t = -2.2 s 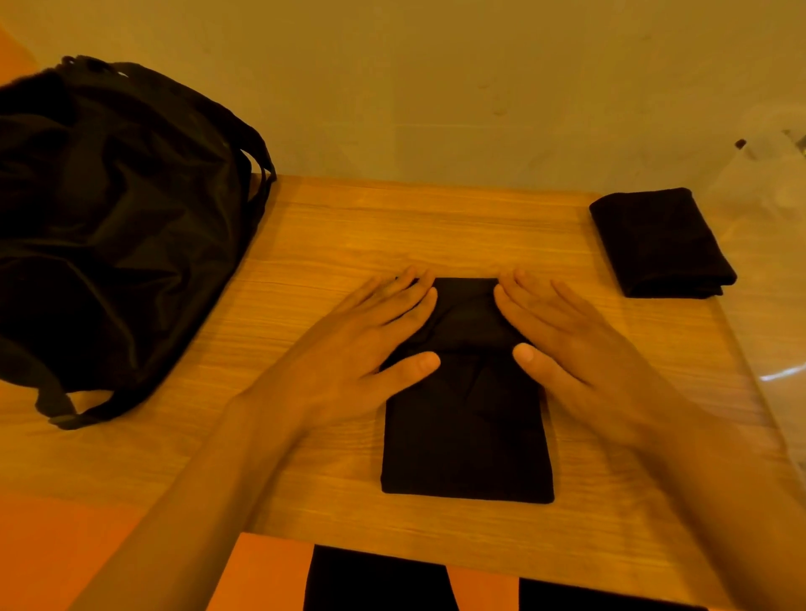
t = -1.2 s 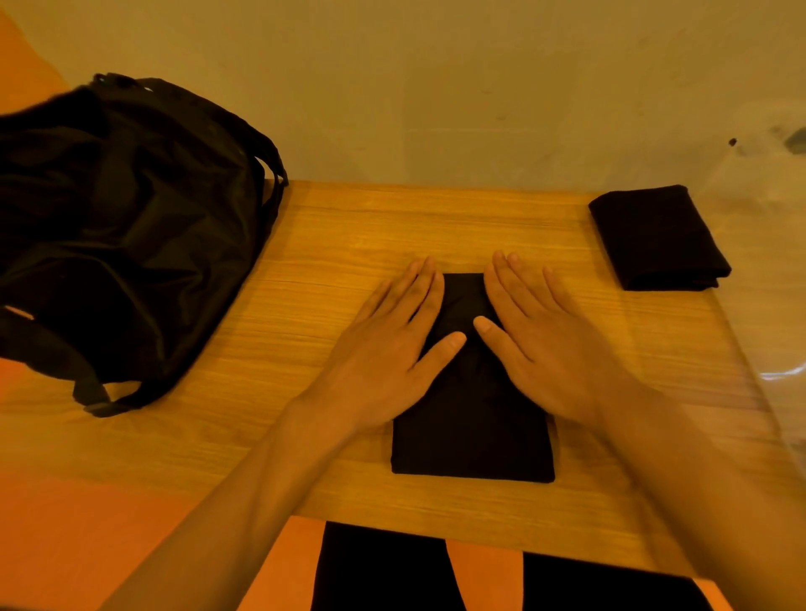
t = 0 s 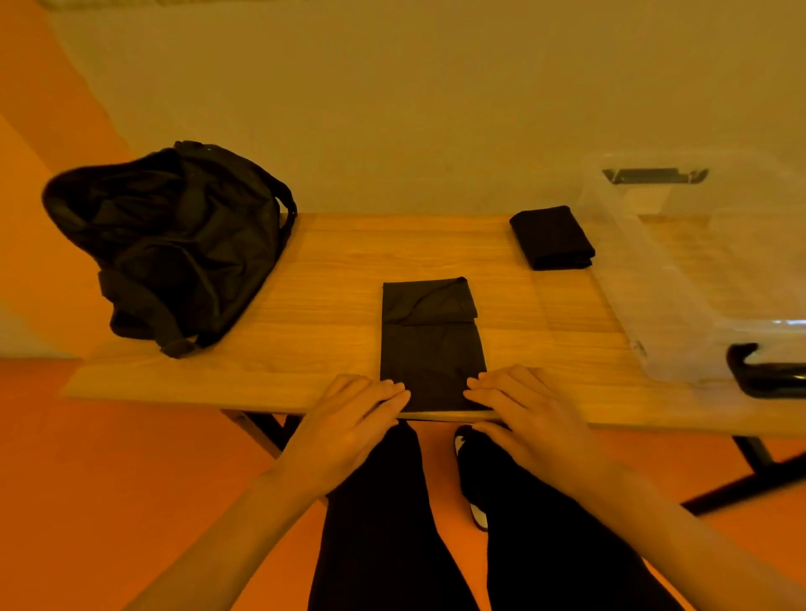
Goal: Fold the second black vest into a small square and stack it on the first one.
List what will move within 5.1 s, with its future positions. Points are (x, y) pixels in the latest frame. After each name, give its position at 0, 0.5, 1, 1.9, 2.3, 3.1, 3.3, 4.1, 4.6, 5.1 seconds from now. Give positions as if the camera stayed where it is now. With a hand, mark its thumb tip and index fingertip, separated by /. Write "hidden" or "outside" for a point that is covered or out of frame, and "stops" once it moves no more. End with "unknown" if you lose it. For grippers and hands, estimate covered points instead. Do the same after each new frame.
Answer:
left hand: (392, 417)/(403, 388) (404, 389)/(408, 361) (394, 306)/(395, 303) (434, 333)/(411, 295) (423, 335)/(397, 290) (435, 333)/(413, 294) (440, 346)/(413, 295) (444, 333)/(428, 291) (402, 304)/(395, 286) (406, 327)/(403, 320)
right hand: (476, 427)/(465, 392) (493, 381)/(477, 344) (449, 298)/(443, 278) (434, 322)/(431, 291) (428, 334)/(440, 287) (423, 332)/(425, 294) (420, 347)/(428, 295) (433, 317)/(428, 281) (455, 292)/(448, 284) (443, 318)/(446, 314)

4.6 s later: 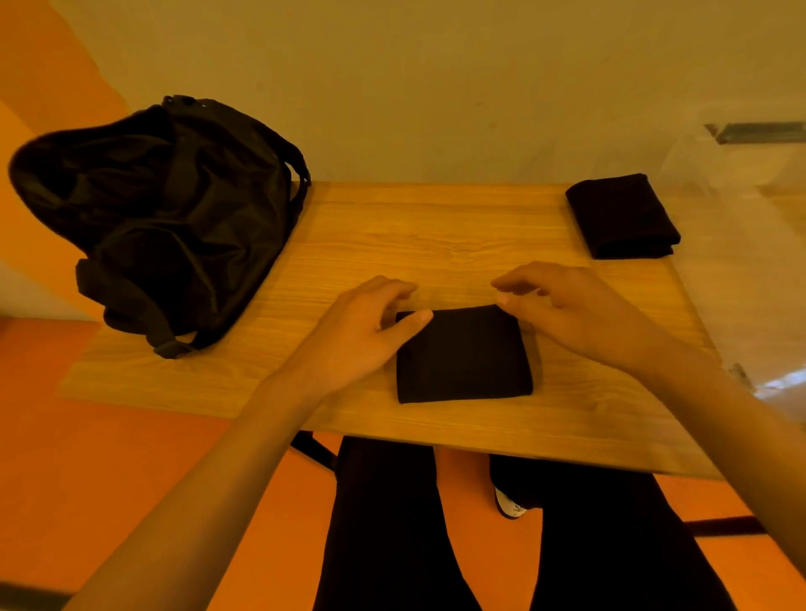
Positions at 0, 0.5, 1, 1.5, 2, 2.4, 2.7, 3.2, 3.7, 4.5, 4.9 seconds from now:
folded black vest: (462, 354) (460, 363) (460, 358) (463, 351) (464, 352) (462, 354) (460, 366) (495, 324) (575, 202) (623, 209) (628, 197)
left hand: (431, 308)/(422, 280) (435, 334)/(430, 321) (446, 324)/(438, 316) (453, 307)/(431, 297) (445, 304)/(441, 280) (441, 323)/(437, 304) (438, 332)/(432, 328) (457, 312)/(465, 275) (587, 140)/(582, 139) (645, 163)/(633, 167) (617, 123)/(627, 144)
right hand: (497, 294)/(488, 279) (480, 325)/(483, 316) (494, 322)/(493, 316) (498, 311)/(503, 295) (495, 306)/(500, 288) (490, 324)/(500, 313) (497, 336)/(503, 331) (542, 295)/(547, 275) (652, 201)/(672, 210) (646, 230)/(712, 218) (611, 226)/(631, 189)

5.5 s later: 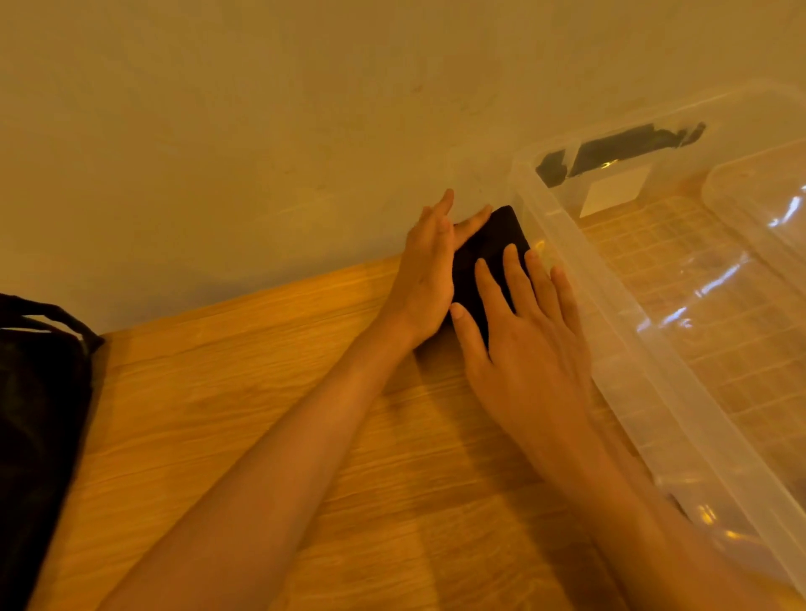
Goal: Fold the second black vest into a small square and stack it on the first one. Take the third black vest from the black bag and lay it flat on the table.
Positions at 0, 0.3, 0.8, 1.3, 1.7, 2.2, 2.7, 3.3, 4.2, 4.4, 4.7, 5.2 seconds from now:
black V-neck vest: hidden hidden hidden hidden outside outside outside hidden outside outside outside (231, 599)
left hand: (448, 207)/(485, 205) (470, 222)/(497, 199) (487, 226)/(508, 202) (329, 329)/(341, 287) outside outside outside unknown
right hand: (463, 300)/(489, 258) (467, 296)/(486, 254) (471, 333)/(494, 281) (386, 398)/(410, 313) (28, 467)/(120, 358) outside outside unknown

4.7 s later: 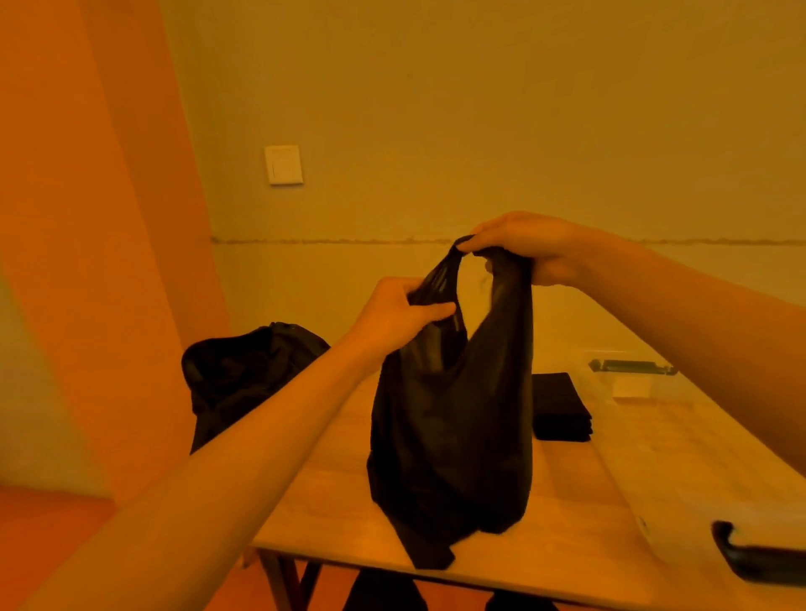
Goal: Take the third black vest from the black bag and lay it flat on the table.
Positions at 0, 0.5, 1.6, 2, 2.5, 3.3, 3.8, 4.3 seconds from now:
black V-neck vest: (451, 416) (454, 406) (438, 454) (429, 470) (433, 480) (437, 478) stops
left hand: (454, 302)/(448, 293) (366, 353)/(363, 368) (438, 330)/(452, 324) (416, 371)/(431, 375) (411, 390)/(432, 395) (424, 404)/(437, 405) (444, 428)/(447, 406) (437, 417)/(441, 398)
right hand: (459, 250)/(464, 254) (503, 243)/(503, 258) (514, 321)/(519, 319) (516, 399)/(538, 372) (512, 398)/(535, 374) (511, 401)/(533, 375) (511, 404)/(534, 376) (502, 379)/(530, 354)

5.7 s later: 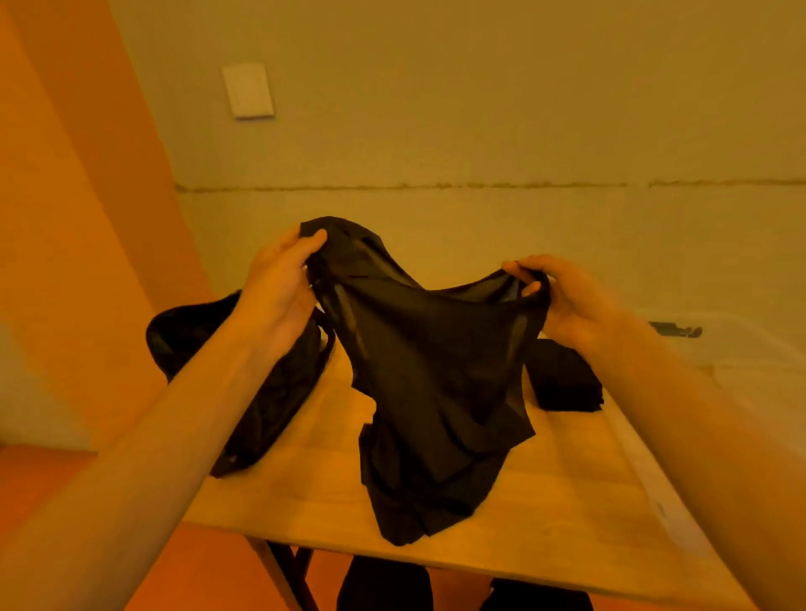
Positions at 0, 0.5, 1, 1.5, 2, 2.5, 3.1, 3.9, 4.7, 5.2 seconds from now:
black V-neck vest: (435, 384) (419, 302) (519, 360) (471, 360) (428, 380) (429, 388) (456, 253) (414, 124) (401, 86) (411, 138)
left hand: (327, 238)/(337, 228) (247, 48)/(252, 112) (527, 100)/(539, 109) (425, 109)/(434, 106) (271, 110)/(295, 87) (265, 162)/(277, 150) outside outside outside outside
right hand: (517, 267)/(516, 264) (543, 16)/outside (538, 90)/(513, 57) (464, 383)/(478, 418) (580, 295)/(592, 304) (559, 138)/(564, 127) outside outside outside outside

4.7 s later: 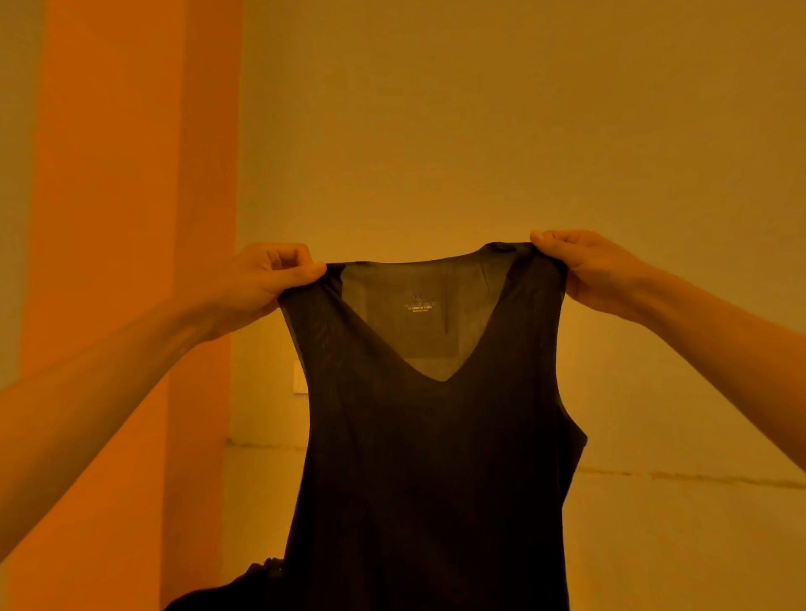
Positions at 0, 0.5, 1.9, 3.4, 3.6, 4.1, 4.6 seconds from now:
black V-neck vest: (435, 510) (441, 544) (434, 562) outside outside outside outside
left hand: (333, 270)/(310, 288) (337, 331)/(335, 317) (337, 312)/(329, 337) (304, 286)/(295, 287) (336, 372)/(329, 370) (378, 531)/(372, 531) (403, 532)/(396, 531)
right hand: (527, 233)/(526, 258) (504, 265)/(512, 291) (502, 286)/(519, 307) (573, 263)/(570, 284) (521, 364)/(525, 380) (482, 539)/(497, 544) (493, 541)/(511, 544)

